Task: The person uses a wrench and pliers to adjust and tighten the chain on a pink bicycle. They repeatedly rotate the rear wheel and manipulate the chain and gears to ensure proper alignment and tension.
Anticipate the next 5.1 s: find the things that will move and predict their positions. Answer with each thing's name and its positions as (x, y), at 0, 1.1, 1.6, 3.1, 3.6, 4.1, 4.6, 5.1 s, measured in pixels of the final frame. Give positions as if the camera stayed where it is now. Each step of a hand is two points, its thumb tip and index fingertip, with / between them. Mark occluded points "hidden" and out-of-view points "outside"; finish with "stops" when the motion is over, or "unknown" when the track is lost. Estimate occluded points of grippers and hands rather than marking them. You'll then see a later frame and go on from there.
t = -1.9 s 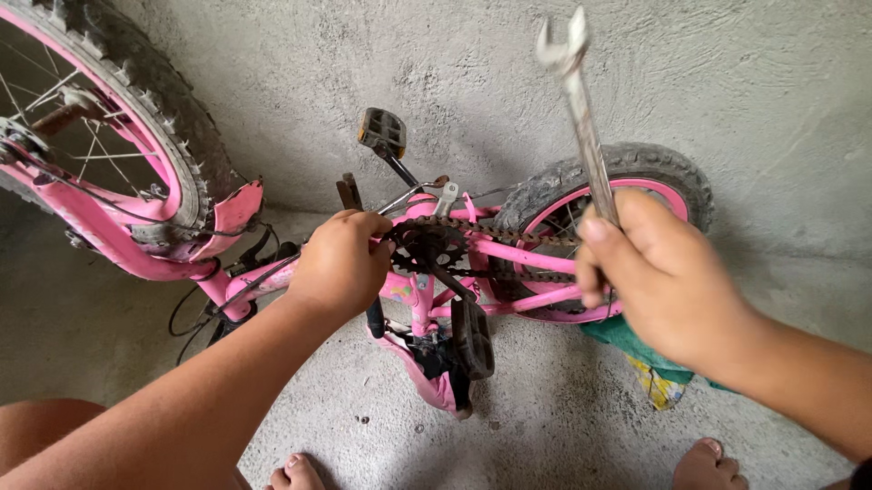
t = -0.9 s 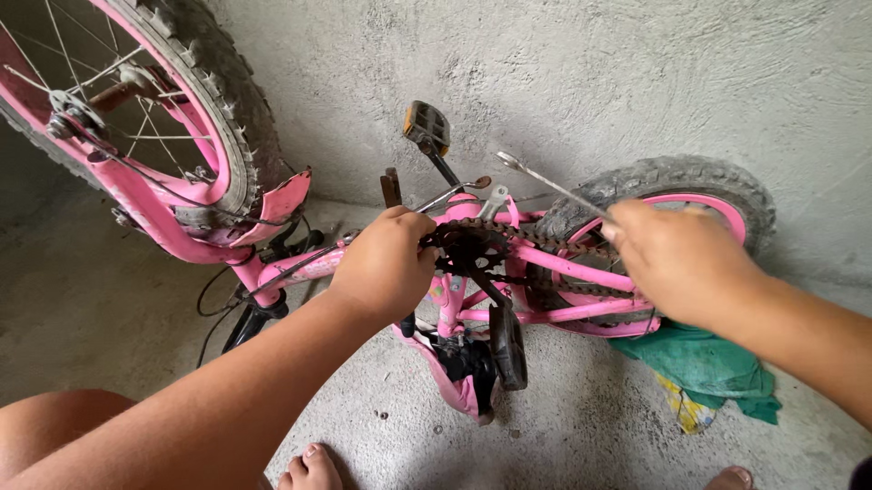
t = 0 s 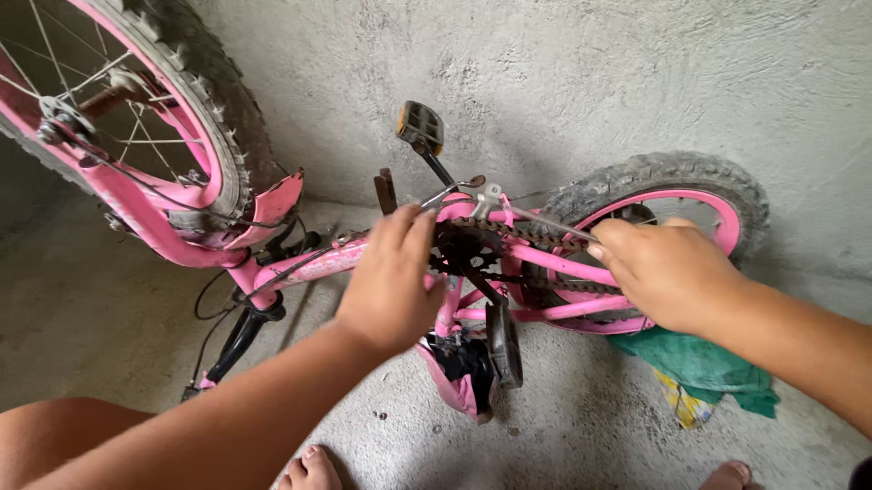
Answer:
silver open-end wrench: (556, 225) (548, 206) (563, 209) (549, 214) (557, 196) (549, 246) (545, 208) (545, 198)
left hand: (441, 279)/(430, 207) (453, 324)/(446, 217) (451, 326)/(444, 216) (464, 306)/(446, 214) (457, 284)/(447, 232) (456, 278)/(438, 235) (457, 286)/(445, 233) (458, 286)/(444, 231)
right hand: (594, 256)/(610, 253) (592, 248)/(601, 242) (598, 248)/(616, 246) (577, 215)/(560, 201) (568, 190)/(557, 178) (564, 259)/(570, 251) (565, 202)/(554, 192) (553, 185)/(551, 190)

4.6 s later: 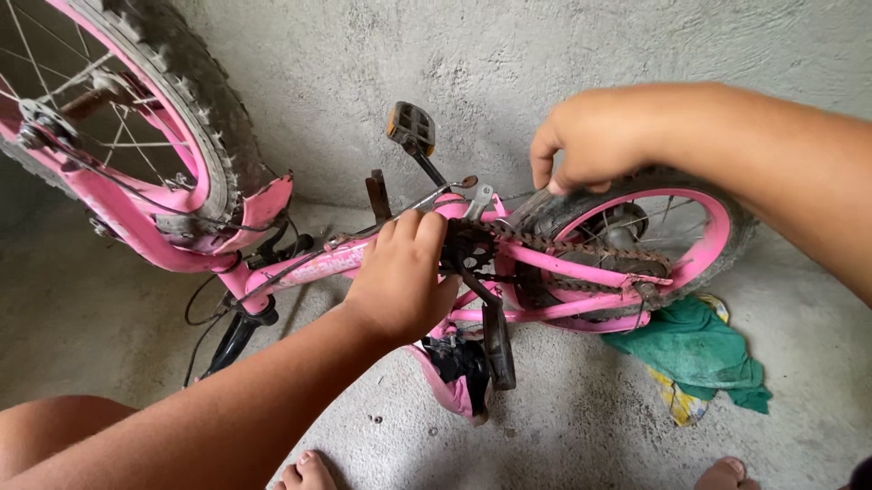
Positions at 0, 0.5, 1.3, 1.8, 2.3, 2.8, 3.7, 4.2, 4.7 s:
silver open-end wrench: (535, 206) (536, 195) (533, 221) (527, 187) (534, 195) (521, 211) (530, 216) (523, 216) (532, 204)
left hand: (450, 284)/(437, 231) (451, 284)/(436, 229) (449, 291)/(436, 221) (449, 293)/(436, 225) (452, 290)/(439, 226) (453, 291)/(438, 223) (448, 297)/(432, 209) (446, 301)/(432, 215) (449, 305)/(434, 215)
right hand: (555, 199)/(544, 189) (544, 182)/(542, 188) (557, 224)/(551, 214) (540, 170)/(536, 170) (547, 179)/(540, 179) (537, 193)/(530, 195) (547, 216)/(543, 208) (536, 211)/(539, 207) (553, 198)/(551, 189)

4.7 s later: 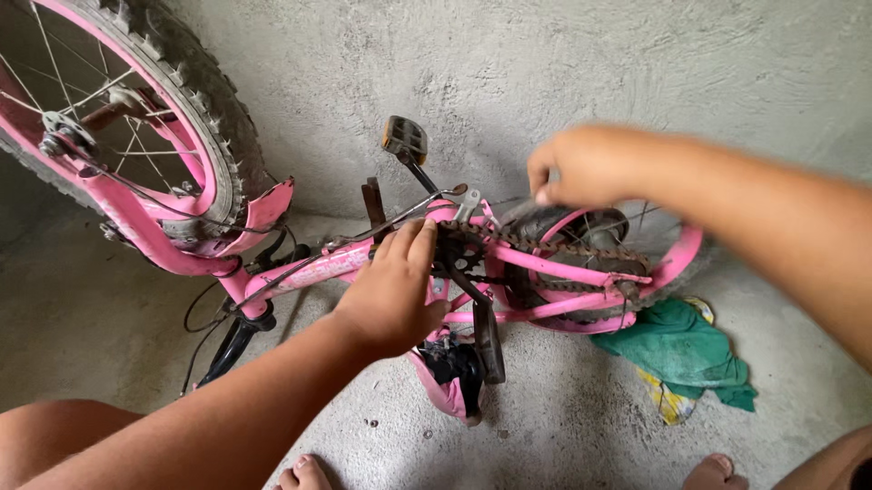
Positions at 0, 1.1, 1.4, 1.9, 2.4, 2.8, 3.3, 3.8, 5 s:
silver open-end wrench: (520, 210) (527, 235) (517, 210) (532, 235) (514, 201) (528, 224) (527, 232) (526, 230) (524, 219)
left hand: (442, 309)/(426, 221) (437, 310)/(425, 218) (435, 308)/(417, 219) (441, 307)/(422, 218) (433, 284)/(420, 198) (408, 266)/(424, 207) (365, 227)/(351, 209) (378, 235)/(373, 239) (386, 219)/(371, 223)
right hand: (540, 203)/(538, 195) (550, 239)/(553, 231) (537, 202)/(535, 193) (552, 250)/(552, 235) (535, 193)/(533, 186) (551, 234)/(553, 224) (550, 250)/(550, 238) (552, 249)/(555, 239) (544, 234)/(539, 235)

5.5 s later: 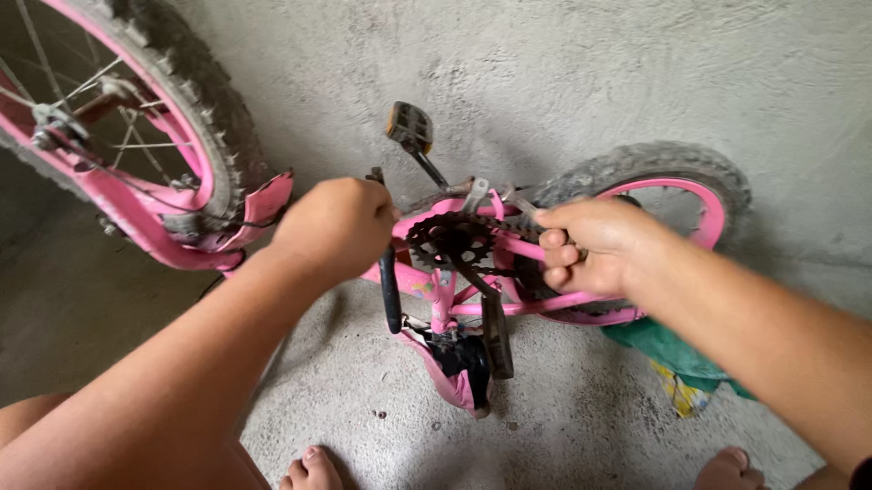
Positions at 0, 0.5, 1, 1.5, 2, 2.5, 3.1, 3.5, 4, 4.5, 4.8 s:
silver open-end wrench: (529, 208) (545, 214) (520, 203) (540, 228) (522, 182) (546, 223) (538, 176) (624, 247) (547, 301) (539, 306) (534, 306)
rusty offset ring wrench: (416, 207) (427, 207) (415, 209) (419, 207) (417, 205) (428, 207) (431, 201) (465, 291) (487, 283) stops
left hand: (392, 213)/(384, 221) (399, 212)/(385, 219) (400, 216)/(385, 224) (400, 219)/(394, 231) (400, 219)/(393, 232) (409, 227)/(397, 236) (396, 214)/(396, 212) (426, 294)/(411, 300) (435, 288)/(423, 299) stops
right hand: (539, 217)/(547, 224) (576, 208)/(573, 207) (533, 183)/(525, 195) (567, 223)/(564, 216) (531, 173)/(527, 165) (576, 231)/(577, 223) (575, 166)/(572, 155) (675, 231)/(679, 242) (570, 316)/(562, 322) (563, 313)/(560, 317) (556, 315)/(562, 318)

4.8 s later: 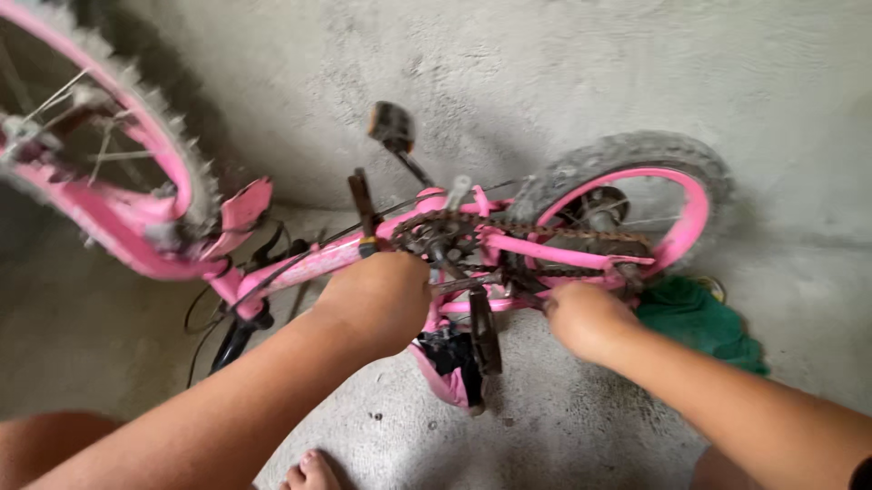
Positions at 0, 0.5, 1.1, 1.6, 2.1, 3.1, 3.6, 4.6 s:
silver open-end wrench: (529, 298) (544, 301) (554, 200) (458, 217) (411, 185) (431, 201) (433, 205) (436, 220)
rusty offset ring wrench: (456, 284) (458, 279) (485, 188) (438, 181) (391, 164) (415, 177) (416, 182) (420, 198)
left hand: (424, 293)/(409, 304) (432, 284)/(418, 287) (481, 223)/(490, 236) (457, 229)/(457, 222) (413, 207)/(407, 202) (428, 227)/(425, 219) (426, 237)/(423, 227) (427, 249)/(426, 238)
right hand: (551, 305)/(558, 308) (561, 322)/(573, 322) (534, 235)/(533, 239) (545, 169)/(554, 144) (753, 230)/(762, 204) (685, 191)/(666, 122) (703, 200)/(736, 118) (645, 208)/(620, 128)

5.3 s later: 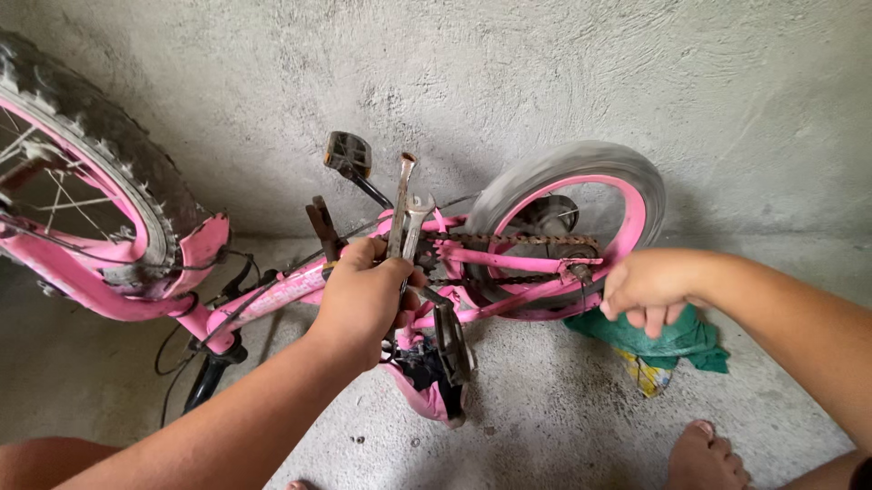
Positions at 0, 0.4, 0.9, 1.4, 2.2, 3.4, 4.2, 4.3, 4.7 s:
silver open-end wrench: (413, 237) (411, 232) (410, 233) (416, 234) (390, 241) (376, 193) (387, 199) (393, 193) (425, 214)
rusty offset ring wrench: (399, 218) (396, 213) (395, 216) (401, 216) (376, 222) (358, 181) (373, 183) (378, 178) (413, 174)
left hand: (407, 262)/(408, 257) (403, 259)/(404, 252) (402, 260)/(402, 252) (408, 262)/(407, 257) (386, 268)/(384, 260) (379, 223)/(375, 217) (385, 231)/(383, 225) (390, 225)/(387, 221) (431, 229)/(428, 227)
right hand: (615, 309)/(621, 316) (603, 274)/(594, 291) (589, 266)/(580, 286) (584, 269)/(583, 291) (585, 271)/(596, 283) (554, 214)/(551, 173) (548, 218)/(543, 162) (541, 210)/(534, 148) (428, 296)/(419, 307)

